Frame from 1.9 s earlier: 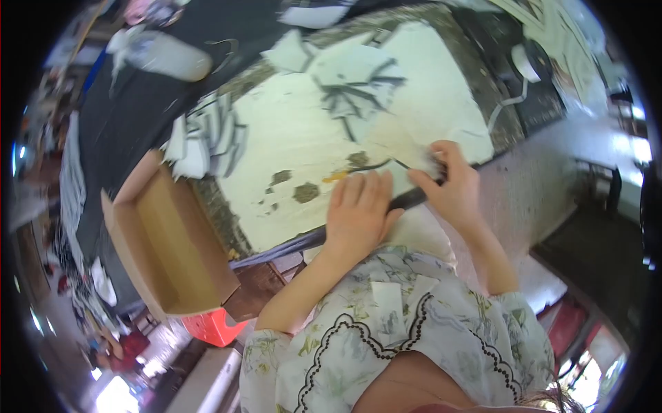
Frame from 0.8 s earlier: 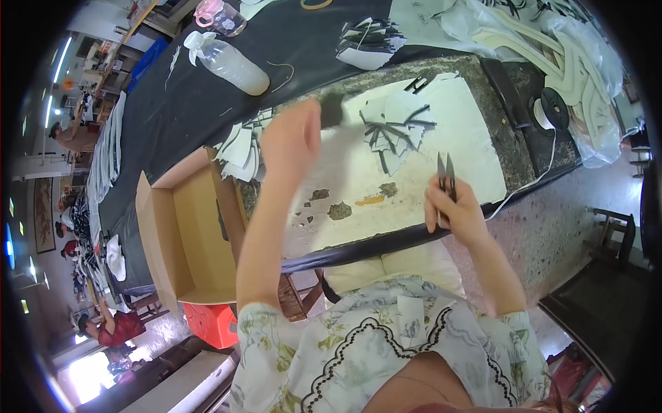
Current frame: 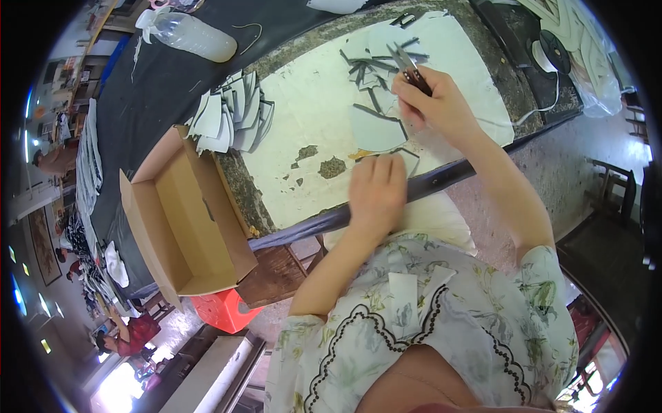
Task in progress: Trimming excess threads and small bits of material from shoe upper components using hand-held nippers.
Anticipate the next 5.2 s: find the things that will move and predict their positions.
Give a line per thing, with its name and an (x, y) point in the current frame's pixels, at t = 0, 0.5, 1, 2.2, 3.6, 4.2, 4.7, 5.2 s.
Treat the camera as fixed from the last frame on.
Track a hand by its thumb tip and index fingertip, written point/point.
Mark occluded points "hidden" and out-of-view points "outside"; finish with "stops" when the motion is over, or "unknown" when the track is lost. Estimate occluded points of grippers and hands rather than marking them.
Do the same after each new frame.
black thread nippers: (410, 69) (371, 148) (368, 152) (404, 149) (415, 143) (467, 145) (426, 160) (449, 151)
grey black-edged shoe piece: (398, 163) (396, 177) (387, 178) (397, 175) (412, 169) (404, 169) (406, 168) (376, 157)
thin white tape strip: (515, 123) (512, 113) (486, 129) (499, 130) (512, 123) (486, 119) (485, 122) (518, 126)
left hand: (392, 182)/(395, 165) (386, 200)/(385, 183) (376, 191)/(372, 179) (377, 188)/(379, 162) (385, 188)/(407, 155) (387, 187)/(396, 158) (387, 188)/(399, 159) (346, 169)/(355, 137)
right hand: (396, 88)/(398, 98) (372, 162)/(381, 160) (373, 161)/(379, 160) (412, 159)/(420, 160) (426, 148)/(436, 155) (457, 151)/(469, 139) (426, 171)/(437, 161) (449, 157)/(453, 144)

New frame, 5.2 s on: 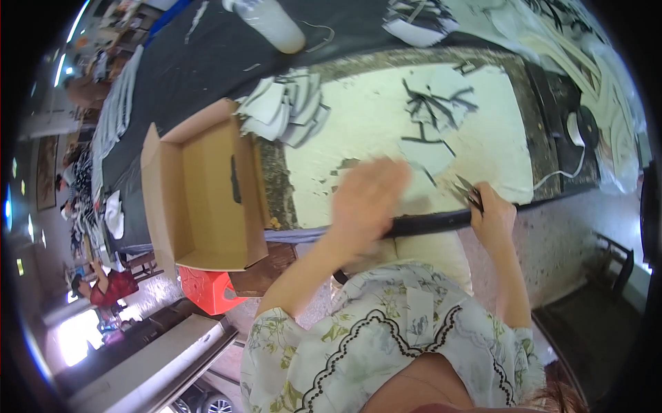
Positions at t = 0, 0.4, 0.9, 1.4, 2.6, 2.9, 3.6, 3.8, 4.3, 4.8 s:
black thread nippers: (470, 194) (461, 178) (485, 190) (410, 158) (434, 162) (434, 163) (449, 169) (451, 167) (451, 164) (462, 142)
grey black-edged shoe piece: (405, 186) (256, 103) stops
grey black-edged shoe piece: (426, 155) (426, 155) (424, 184) (422, 201) (428, 191) (430, 192) (439, 192) (441, 192) (447, 191) (450, 191)
thin white tape strip: (538, 184) (538, 184) (540, 181) (535, 140) (526, 163) (527, 164) (531, 165) (531, 166) (530, 162) (533, 159)
left hand: (376, 190)/(393, 164) (375, 149)/(368, 116) (409, 223)/(420, 196) (415, 222)/(420, 198) (414, 205)/(411, 183) (414, 199)/(412, 172) (408, 202)/(424, 178) (413, 202)/(430, 177) (419, 201)/(438, 174) (419, 198)/(443, 172)
right hand: (469, 200)/(475, 189) (462, 180)/(460, 169) (489, 198)/(486, 182) (409, 173)/(407, 168) (433, 172)/(441, 180) (435, 173)/(443, 180) (450, 179)/(460, 188) (453, 178)/(463, 186) (455, 173)/(463, 174) (466, 155)/(471, 148)

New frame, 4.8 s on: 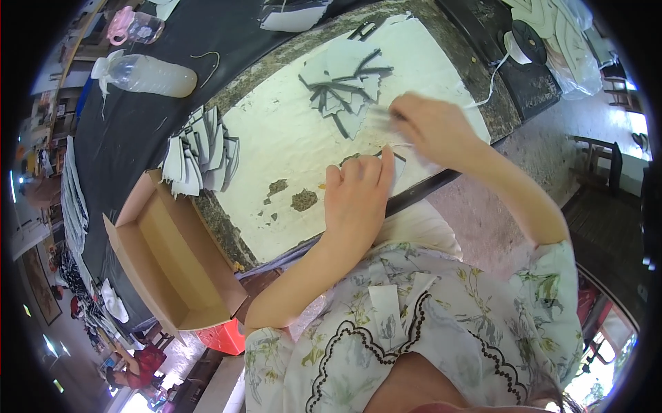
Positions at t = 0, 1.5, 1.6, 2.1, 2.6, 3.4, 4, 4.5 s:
black thread nippers: (389, 115) (427, 119) (425, 116) (418, 110) (405, 160) (421, 143) (435, 140) (388, 193)
grey black-edged shoe piece: (393, 172) (383, 174) (383, 174) (390, 173) (382, 174) (381, 180) (207, 147) (174, 171)
thin white tape strip: (476, 104) (475, 103) (479, 107) (484, 109) (469, 118) (472, 117) (488, 120) (474, 97)
left hand: (365, 189)/(380, 153) (367, 199)/(374, 162) (367, 200)/(375, 161) (373, 196)/(384, 154) (375, 196)/(376, 166) (377, 206)/(375, 179) (222, 137)/(210, 127) (335, 60)/(322, 34)
right hand: (397, 127)/(401, 116) (419, 135)/(432, 133) (420, 132)/(433, 130) (422, 120)/(432, 117) (405, 169)/(420, 161) (399, 161)/(420, 135) (432, 142)/(431, 126) (408, 178)/(398, 178)

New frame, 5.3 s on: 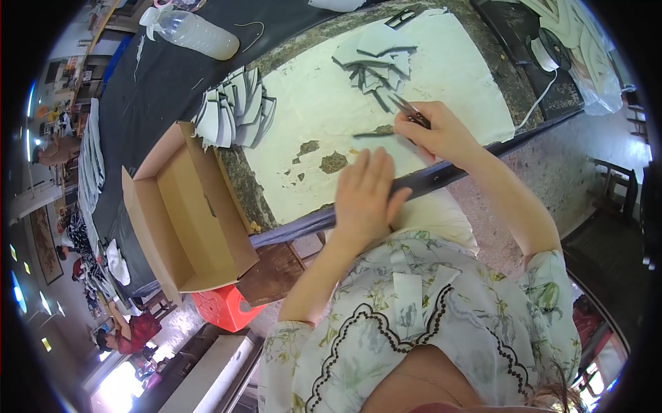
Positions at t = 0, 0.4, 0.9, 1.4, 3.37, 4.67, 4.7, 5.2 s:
black thread nippers: (412, 113) (365, 133) (364, 132) (396, 124) (458, 131) (418, 140) (419, 141) (445, 134)
grey black-edged shoe piece: (393, 153) (400, 165) (387, 166) (395, 162) (401, 155) (405, 157) (406, 157) (402, 166)
thin white tape strip: (520, 124) (487, 104) (485, 114) (491, 107) (501, 107) (498, 109) (499, 109) (519, 111)
left hand: (395, 180)/(382, 154) (389, 190)/(385, 168) (377, 174)/(368, 159) (376, 168)/(368, 145) (392, 173)/(396, 143) (402, 176)/(398, 145) (403, 176)/(398, 145) (386, 178)/(389, 156)
right hand: (400, 128)/(405, 135) (370, 145)/(379, 149) (374, 142)/(386, 147) (399, 138)/(413, 146) (441, 138)/(456, 125) (417, 146)/(429, 138) (417, 146)/(430, 137) (435, 139)/(446, 111)

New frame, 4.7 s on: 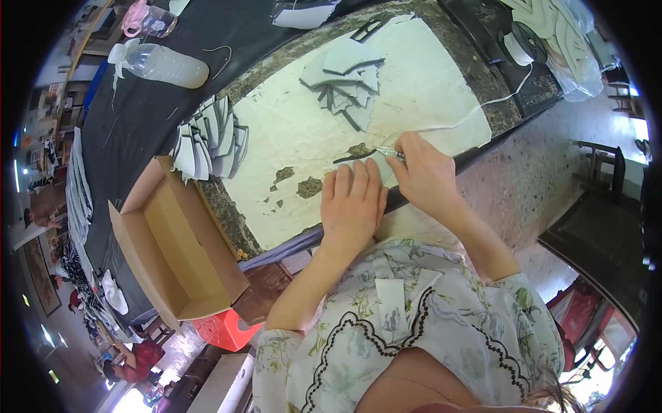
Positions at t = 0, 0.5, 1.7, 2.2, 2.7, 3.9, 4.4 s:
black thread nippers: (392, 154) (418, 145) (432, 120) (471, 167) (409, 192) (359, 159) (379, 149)
grey black-edged shoe piece: (381, 170) (375, 181) (188, 154) stops
grey black-edged shoe piece: (352, 57) (352, 57) (342, 166) (361, 156) (357, 162) (363, 182) (370, 178)
thin white tape strip: (472, 113) (493, 112) (493, 112) (494, 115) (475, 121) (479, 124) (479, 127)
left hand: (380, 190)/(372, 160) (362, 195)/(362, 174) (324, 156)/(333, 139) (367, 195)/(373, 169) (355, 206)/(362, 208) (363, 210)/(357, 193) (365, 198)/(354, 181)
right hand: (391, 159)/(403, 149) (408, 151)/(417, 122) (418, 119)/(413, 123) (473, 157)/(469, 146) (405, 201)/(398, 196) (362, 166)/(368, 167) (378, 159)/(386, 163)

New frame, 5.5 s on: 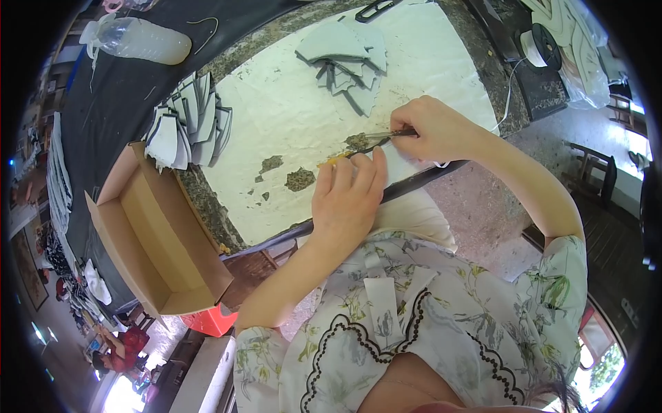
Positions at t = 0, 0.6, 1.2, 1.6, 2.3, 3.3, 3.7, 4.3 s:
black thread nippers: (395, 133) (393, 120) (403, 146) (414, 142) (424, 165) (417, 122) (397, 125) (344, 149)
grey black-edged shoe piece: (393, 165) (400, 164) (389, 166) (392, 163) (165, 121) (162, 139) stops
grey black-edged shoe piece: (331, 42) (331, 42) (331, 42) (331, 42) (331, 42) (331, 42) (380, 171) (369, 183)
thin white tape strip: (498, 125) (500, 130) (495, 130) (496, 128) (495, 114) (507, 140) (504, 143) (502, 143)
left hand: (368, 183)/(375, 152) (376, 181)/(387, 142) (372, 188)/(377, 155) (373, 189)/(380, 154) (190, 148)/(174, 126) (293, 167)/(297, 144) (361, 193)/(365, 174) (359, 198)/(353, 183)
right hand: (401, 141)/(408, 141) (395, 132)/(405, 119) (401, 153)/(417, 146) (407, 146)/(420, 143) (420, 167)/(411, 162) (397, 136)/(399, 139) (381, 147)/(386, 148) (345, 161)/(351, 159)

